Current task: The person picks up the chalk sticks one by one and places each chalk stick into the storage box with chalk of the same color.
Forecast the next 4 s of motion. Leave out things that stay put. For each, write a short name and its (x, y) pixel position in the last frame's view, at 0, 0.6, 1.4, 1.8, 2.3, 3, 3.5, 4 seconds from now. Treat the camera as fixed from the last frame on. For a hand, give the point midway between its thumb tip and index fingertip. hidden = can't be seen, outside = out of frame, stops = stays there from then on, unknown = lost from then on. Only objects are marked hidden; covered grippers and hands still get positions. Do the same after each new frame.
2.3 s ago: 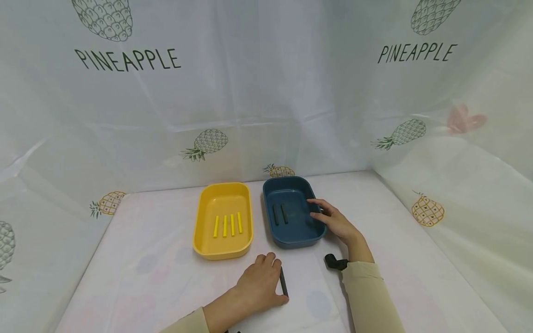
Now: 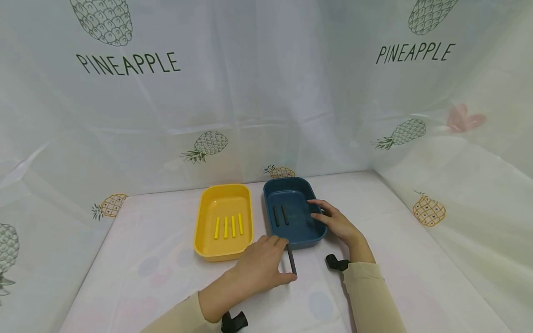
black chalk stick: (291, 260) (292, 239) (292, 221) (290, 216) stops
left hand: (293, 265) (294, 243) (294, 224) (293, 219) (291, 216) stops

